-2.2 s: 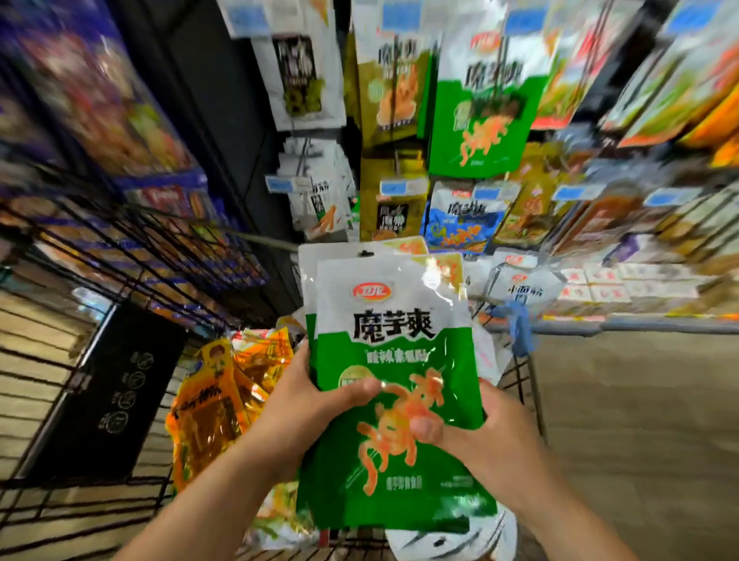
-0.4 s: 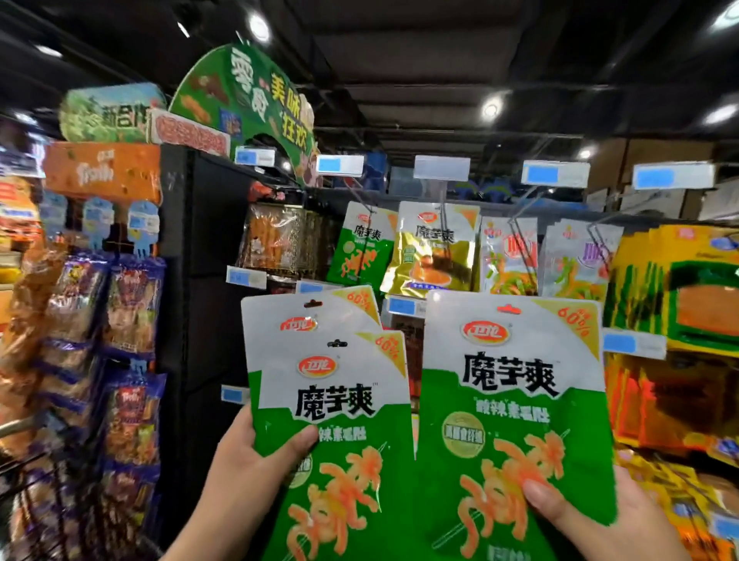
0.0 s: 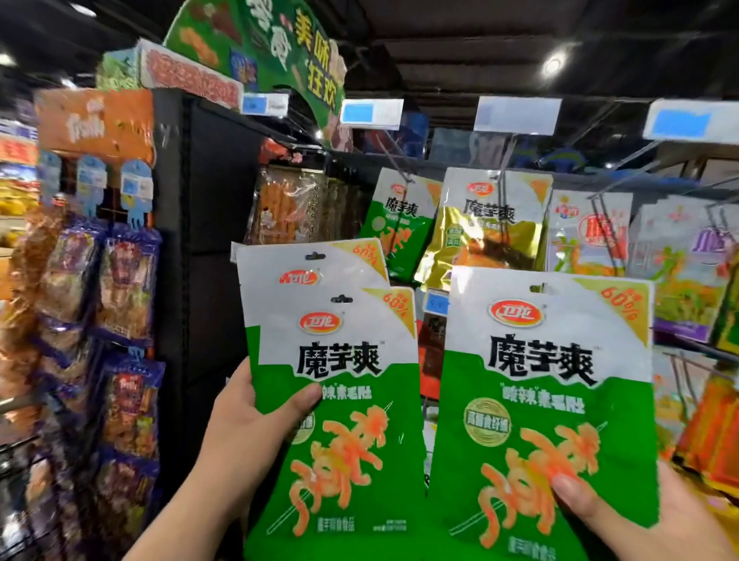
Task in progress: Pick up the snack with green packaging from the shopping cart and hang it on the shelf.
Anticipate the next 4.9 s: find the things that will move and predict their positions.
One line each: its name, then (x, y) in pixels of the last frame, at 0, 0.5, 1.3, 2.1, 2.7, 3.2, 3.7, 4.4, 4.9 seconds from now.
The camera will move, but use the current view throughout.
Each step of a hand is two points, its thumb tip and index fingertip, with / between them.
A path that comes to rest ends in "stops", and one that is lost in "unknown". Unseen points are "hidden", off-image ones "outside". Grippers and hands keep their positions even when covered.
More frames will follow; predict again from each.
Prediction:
green konjac snack packet: (545, 422) (572, 384) (573, 342) (444, 270) (367, 215) (357, 205) (356, 211) (390, 221) (373, 207)
green konjac snack packet: (335, 422) (369, 385) (410, 363) (314, 301) (273, 255) (269, 222) (264, 225) (264, 219) (291, 226)
green konjac snack packet: (303, 278) (331, 279) (387, 248) (290, 191) (256, 162) (265, 134) (262, 138) (260, 126) (286, 133)
left hand: (314, 394)/(295, 357) (352, 372)/(324, 348) (397, 340)/(372, 312) (297, 272)/(271, 249) (257, 237)/(245, 228) (260, 198)/(250, 193) (250, 202)/(244, 200) (249, 193)/(240, 192) (276, 204)/(269, 197)
right hand: (550, 494)/(554, 422) (594, 428)/(581, 386) (597, 380)/(586, 352) (454, 283)/(456, 261) (370, 228)/(386, 216) (363, 220)/(379, 208) (360, 221)/(376, 211) (406, 229)/(415, 227) (364, 198)/(364, 209)

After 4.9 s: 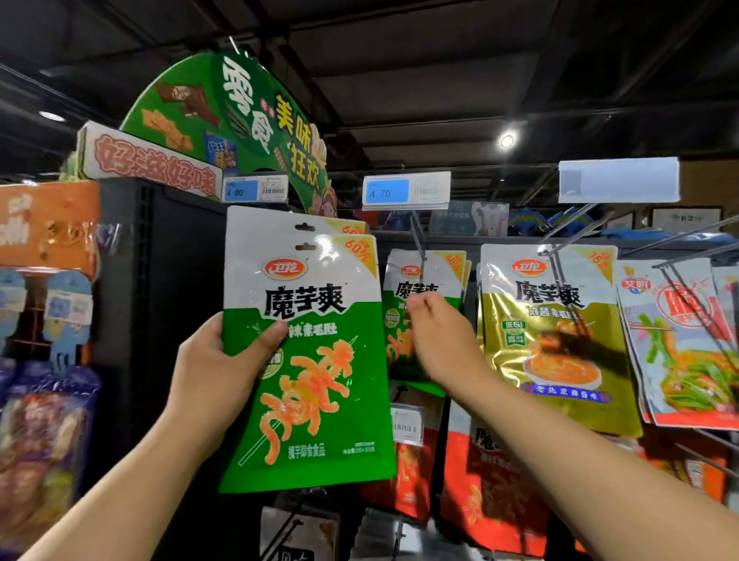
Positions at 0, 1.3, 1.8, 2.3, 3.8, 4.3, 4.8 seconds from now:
green konjac snack packet: (307, 356) (405, 322) (406, 311) (415, 317) hidden hidden hidden
green konjac snack packet: (294, 224) (276, 343) (277, 341) (278, 340) (407, 323) (409, 321) (420, 317)
left hand: (283, 326)/(271, 315) (250, 327)/(255, 325) (250, 325)/(256, 326) (239, 327)/(246, 326) (366, 297)/(373, 296) (383, 296)/(384, 297) (397, 330)/(382, 308)
right hand: (405, 299)/(403, 312) (454, 319)/(450, 305) (451, 308)/(450, 300) (452, 309)/(451, 297) (462, 298)/(464, 305) (458, 303)/(465, 302) (447, 328)/(454, 312)

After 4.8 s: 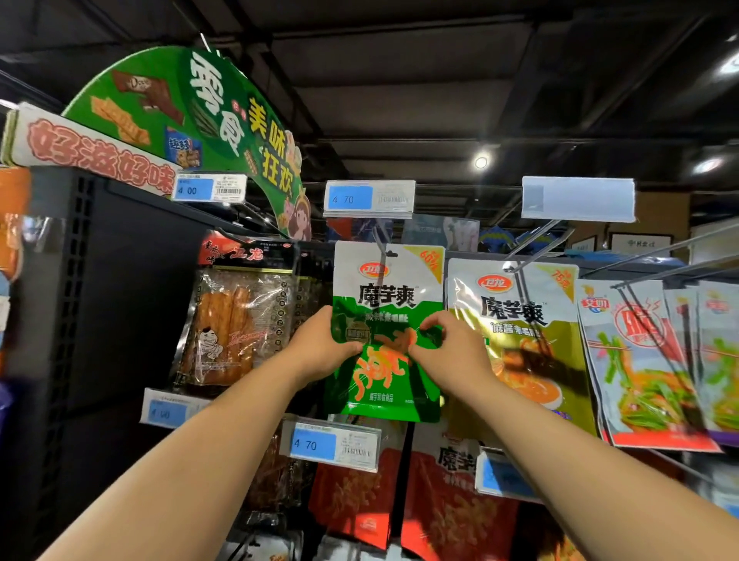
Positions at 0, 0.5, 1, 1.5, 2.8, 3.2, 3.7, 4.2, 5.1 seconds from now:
left hand: (360, 344)/(346, 321) (359, 355)/(325, 310) outside/(289, 480) unknown
right hand: (411, 344)/(419, 327) (407, 363)/(423, 331) outside/(447, 516) unknown

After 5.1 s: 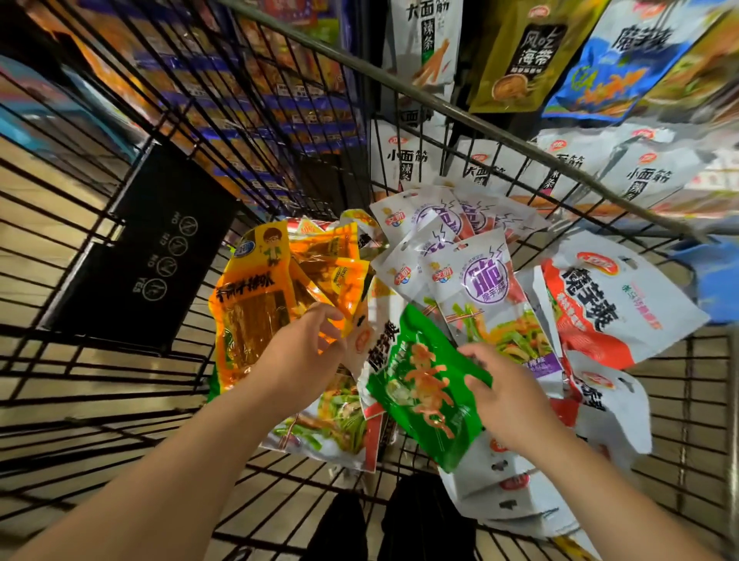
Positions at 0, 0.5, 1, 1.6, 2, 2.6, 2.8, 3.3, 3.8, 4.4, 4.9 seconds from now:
green konjac snack packet: (413, 372) (485, 355) (429, 332) (504, 331) (502, 340) (521, 352) (550, 327) (651, 320) outside hidden hidden
green konjac snack packet: hidden (368, 319) (376, 308) (382, 300) (380, 295) (431, 281) (443, 318) (512, 344) (736, 376) hidden hidden
left hand: (341, 331)/(344, 311) (427, 384)/(426, 357) (398, 357)/(401, 343) (398, 308)/(377, 304) (367, 302)/(364, 313) (465, 362)/(467, 372) (482, 427)/(483, 431) (472, 389)/(448, 321) (660, 357)/(619, 308) unknown
right hand: (465, 376)/(452, 352) (554, 429)/(537, 383) (443, 357)/(440, 334) (508, 357)/(508, 335) (504, 360)/(507, 341) (538, 349)/(498, 341) (573, 313)/(497, 322) (540, 373)/(519, 348) outside unknown

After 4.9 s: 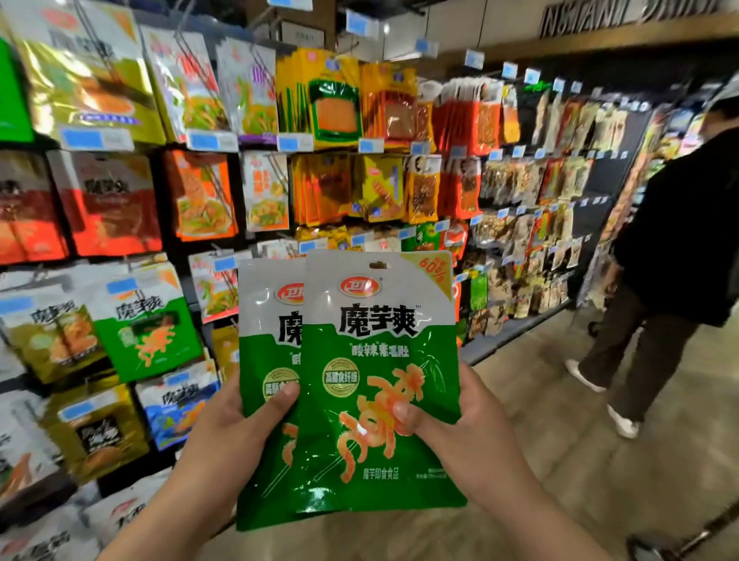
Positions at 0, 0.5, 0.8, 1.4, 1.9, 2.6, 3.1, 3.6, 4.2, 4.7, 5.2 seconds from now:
green konjac snack packet: (275, 387) (198, 211) (117, 163) outside outside outside outside outside outside outside outside
green konjac snack packet: (381, 382) (304, 222) (240, 185) (122, 120) outside outside outside outside hidden hidden hidden
left hand: (291, 381)/(292, 362) (215, 220)/(206, 215) (112, 174)/(105, 165) outside outside outside outside outside outside outside outside
right hand: (392, 398)/(417, 349) (310, 234)/(334, 202) (248, 201)/(261, 166) (136, 130)/(136, 101) outside outside outside outside/(11, 54) outside outside outside

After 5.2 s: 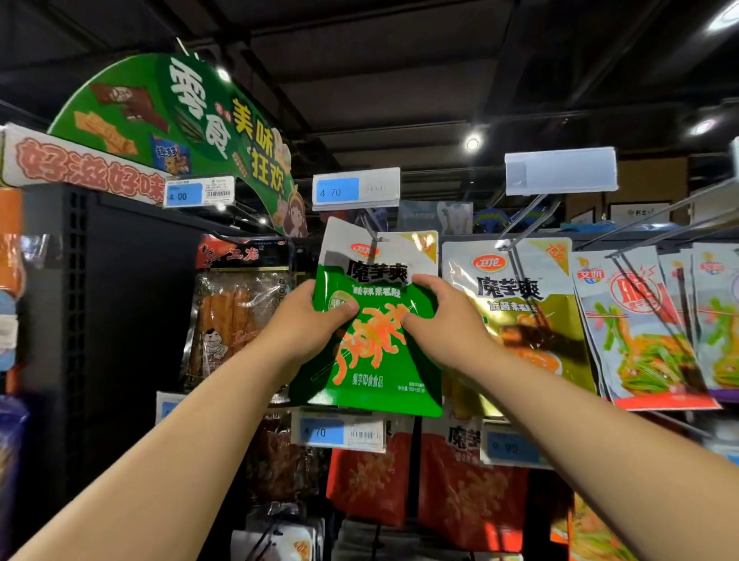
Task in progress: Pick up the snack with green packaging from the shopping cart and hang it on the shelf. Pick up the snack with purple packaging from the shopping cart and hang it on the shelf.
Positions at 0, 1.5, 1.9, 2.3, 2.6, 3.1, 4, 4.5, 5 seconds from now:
green konjac snack packet: (372, 318) outside hidden hidden hidden hidden hidden hidden hidden

